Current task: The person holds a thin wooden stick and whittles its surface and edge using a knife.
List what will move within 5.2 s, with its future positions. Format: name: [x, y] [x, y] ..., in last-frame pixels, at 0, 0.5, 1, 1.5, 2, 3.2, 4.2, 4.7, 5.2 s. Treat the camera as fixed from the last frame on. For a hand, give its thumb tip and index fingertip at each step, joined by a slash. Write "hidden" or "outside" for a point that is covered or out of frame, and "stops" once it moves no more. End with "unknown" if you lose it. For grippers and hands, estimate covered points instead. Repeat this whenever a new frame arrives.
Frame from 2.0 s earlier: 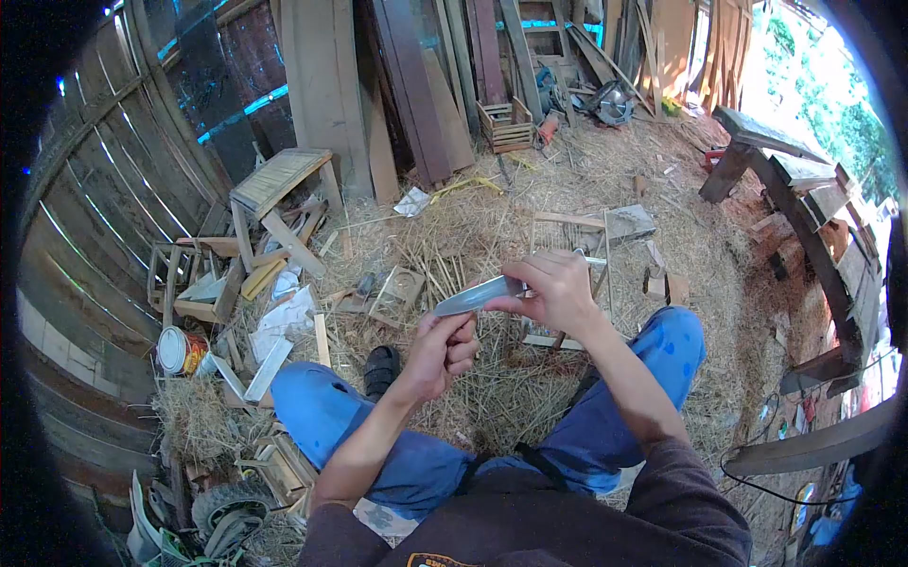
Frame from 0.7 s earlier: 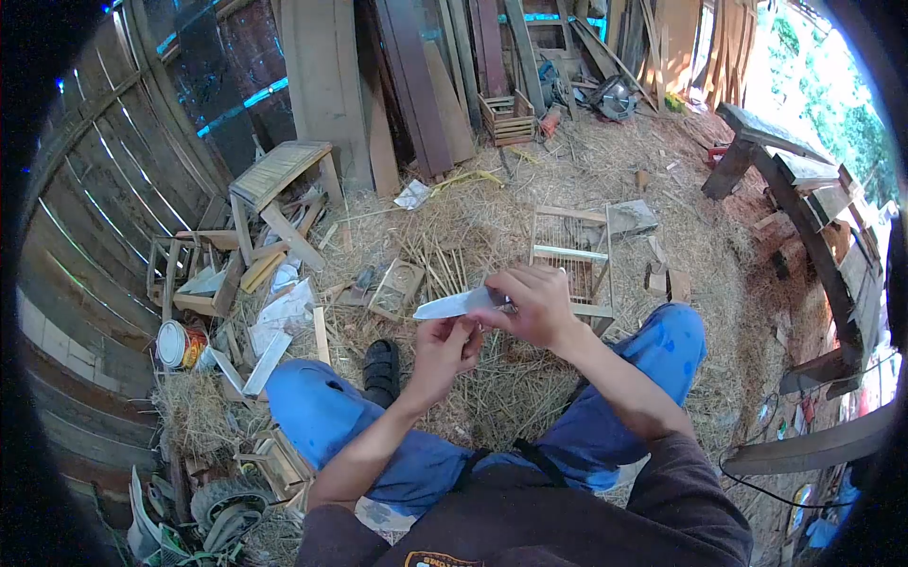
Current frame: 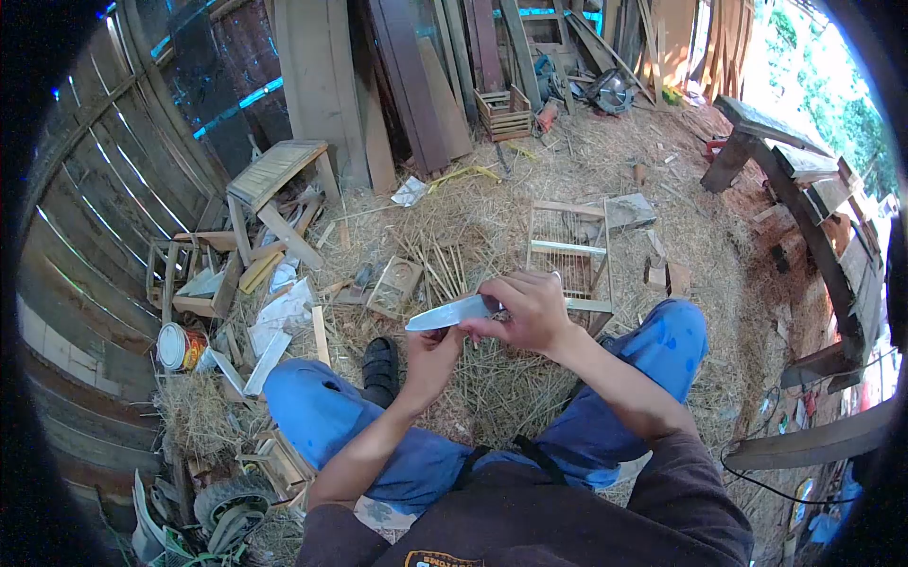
steel-bladed knife with dark handle: [474, 306] [474, 308] [478, 300] [489, 284] [509, 258] [543, 224] [551, 208] [477, 306] [486, 297]
thin wooden stick: [454, 327] [455, 327] [456, 320] [461, 305] [454, 293] [472, 305] [492, 316] [461, 326] [461, 322]
left hand: [462, 320]/[469, 309] [463, 318]/[467, 320] [464, 310]/[469, 318] [460, 307]/[469, 304] [446, 308]/[453, 286] [464, 320]/[474, 298] [483, 330]/[496, 305] [463, 319]/[467, 288] [460, 317]/[471, 285]
right hand: [464, 327]/[487, 296] [462, 329]/[487, 301] [468, 319]/[490, 287] [480, 300]/[504, 269] [500, 273]/[522, 255] [535, 236]/[550, 225] [543, 224]/[553, 216] [473, 323]/[484, 289] [479, 318]/[498, 281]

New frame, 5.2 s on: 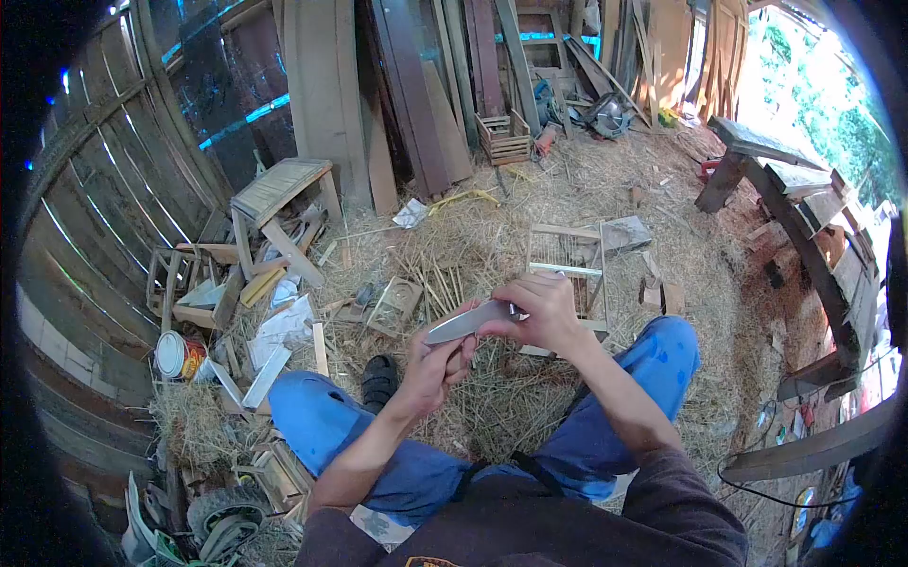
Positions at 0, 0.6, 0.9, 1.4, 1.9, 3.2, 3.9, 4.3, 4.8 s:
steel-bladed knife with dark handle: [488, 313] [492, 302] [534, 262] [482, 323] [551, 254] [484, 313] [481, 323] [483, 325] [553, 233]
thin wooden stick: [464, 337] [463, 330] [465, 323] [461, 347] [472, 327] [461, 334] [465, 343] [467, 347] [484, 339]
left hand: [463, 332]/[473, 302] [457, 324]/[468, 297] [455, 332]/[467, 315] [464, 331]/[470, 309] [464, 334]/[474, 314] [455, 330]/[462, 307] [463, 335]/[470, 313] [463, 342]/[467, 317] [473, 347]/[488, 325]
right hand: [481, 333]/[499, 298] [489, 306]/[508, 281] [532, 272]/[548, 253] [475, 339]/[494, 310] [547, 263]/[561, 255] [482, 323]/[499, 299] [475, 340]/[495, 314] [476, 345]/[495, 314] [540, 251]/[561, 241]

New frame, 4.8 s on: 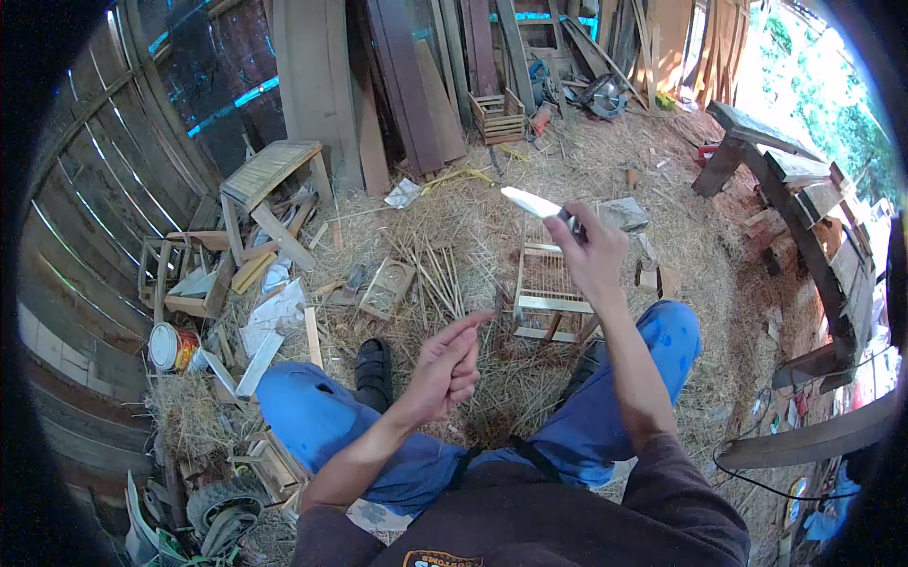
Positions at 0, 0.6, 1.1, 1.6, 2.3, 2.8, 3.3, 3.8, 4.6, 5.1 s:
steel-bladed knife with dark handle: [552, 213] [470, 314] [478, 304] [484, 292] [477, 304] [483, 304] [562, 201] [468, 315] [540, 213] [468, 313]
thin wooden stick: [480, 323] [456, 337] [463, 326] [458, 313] [460, 325] [466, 327] [481, 329] [454, 336] [488, 335] [456, 335]
left hand: [468, 332]/[483, 308] [457, 324]/[462, 301] [457, 322]/[469, 309] [453, 316]/[456, 293] [458, 319]/[460, 292] [457, 322]/[464, 305] [470, 336]/[488, 316] [459, 314]/[461, 310] [478, 337]/[482, 342] [455, 318]/[461, 322]
right hand: [537, 231]/[560, 220] [462, 334]/[482, 301] [472, 322]/[490, 290] [482, 302]/[498, 279] [472, 324]/[490, 294] [478, 325]/[496, 290] [552, 217]/[568, 213] [465, 333]/[483, 303] [527, 235]/[546, 222] [466, 333]/[482, 301]

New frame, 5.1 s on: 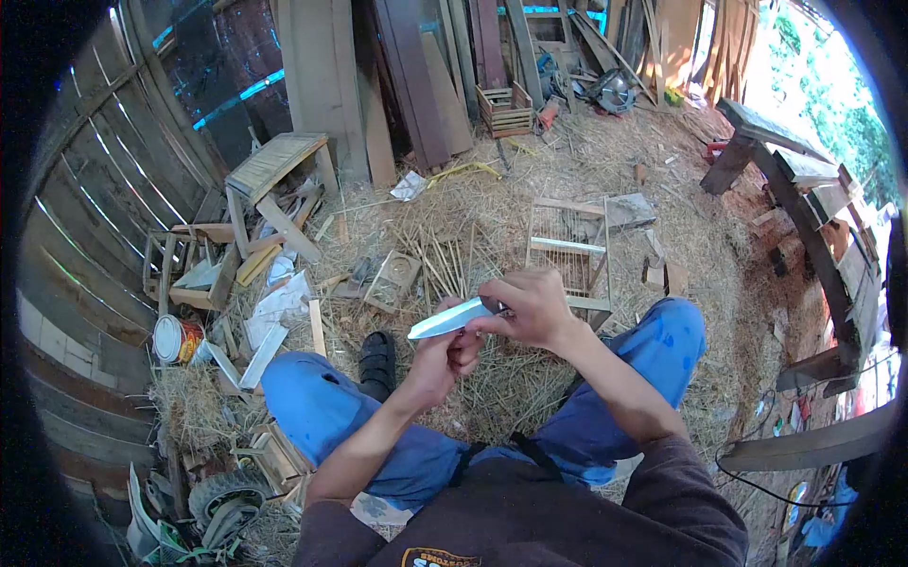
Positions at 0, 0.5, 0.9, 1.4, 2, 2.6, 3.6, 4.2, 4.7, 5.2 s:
steel-bladed knife with dark handle: [472, 309] [535, 228] [506, 269] [510, 250] [485, 269] [522, 231] [504, 242] [514, 226] [495, 252] [480, 272]
thin wooden stick: [460, 330] [473, 310] [470, 302] [471, 304] [464, 296] [475, 305] [468, 297] stops
left hand: [459, 313]/[465, 317] [466, 315]/[473, 323] [461, 307]/[469, 314] [466, 311]/[476, 319] [458, 304]/[468, 310] [471, 310]/[484, 311] [459, 309]/[464, 303] stops
right hand: [470, 329]/[487, 297] [527, 241]/[541, 232] [494, 282]/[504, 269] [512, 258]/[518, 257] [491, 271]/[503, 276] [528, 225]/[523, 248] [513, 246]/[511, 245] [517, 244]/[516, 240] [508, 248]/[515, 254] [492, 273]/[501, 279]

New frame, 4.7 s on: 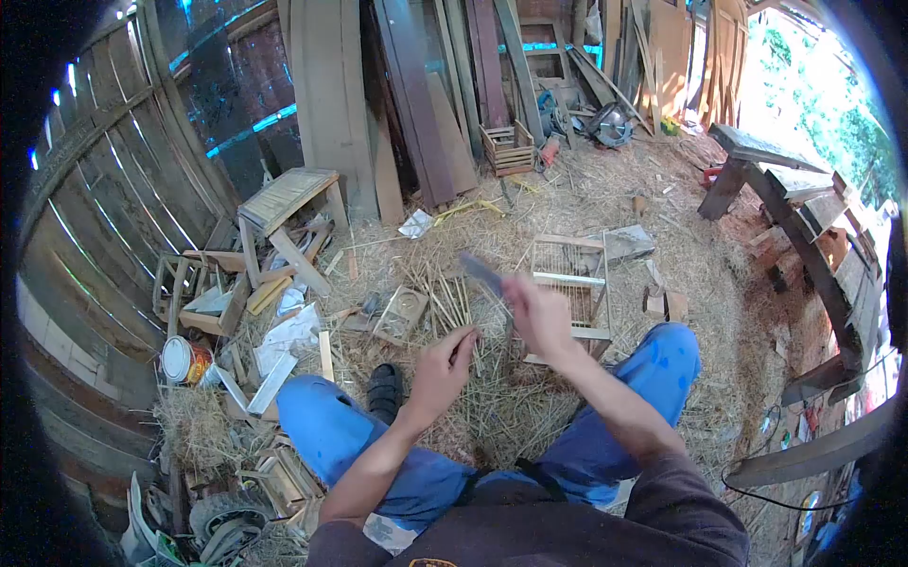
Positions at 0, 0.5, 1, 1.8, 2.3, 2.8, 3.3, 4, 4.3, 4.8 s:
steel-bladed knife with dark handle: [498, 285] [484, 304] [510, 267] [485, 303] [503, 274] [485, 308] [514, 270] [512, 271] [518, 260] [486, 303]
right hand: [509, 282]/[516, 287] [495, 304]/[504, 310] [512, 277]/[517, 282] [499, 299]/[505, 303] [509, 282]/[512, 283] [493, 310]/[500, 310] [518, 276]/[527, 286] [517, 278]/[525, 287] [518, 276]/[527, 283] [494, 304]/[505, 308]

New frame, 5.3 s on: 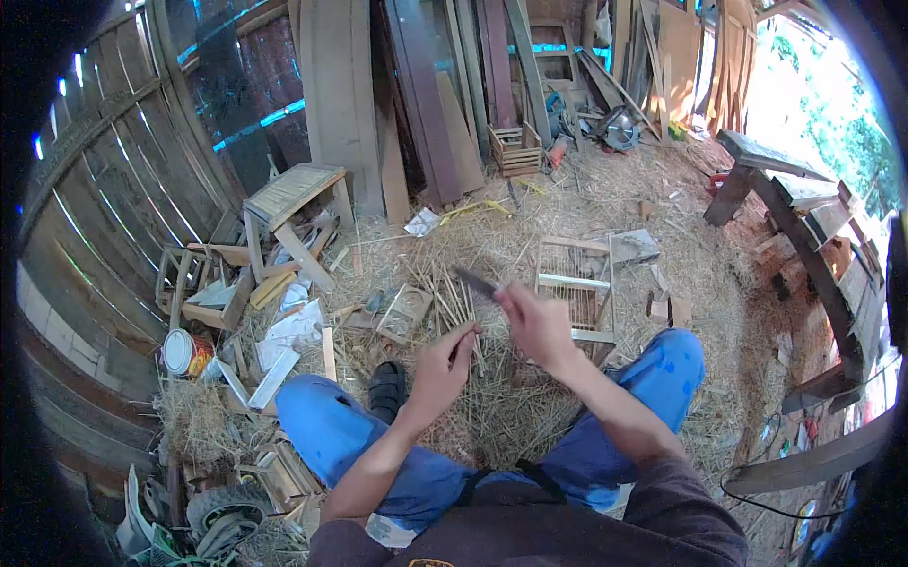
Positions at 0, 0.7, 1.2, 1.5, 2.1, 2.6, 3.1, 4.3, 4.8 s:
steel-bladed knife with dark handle: [492, 292] [498, 293] [492, 291] [488, 306] [523, 268] [499, 296] [489, 305] [503, 292] [487, 309]
right hand: [499, 296]/[511, 301] [508, 294]/[517, 297] [501, 297]/[510, 300] [503, 310]/[509, 312] [524, 278]/[530, 285] [510, 299]/[517, 302] [500, 305]/[508, 311] [512, 294]/[519, 303] [495, 310]/[504, 315]

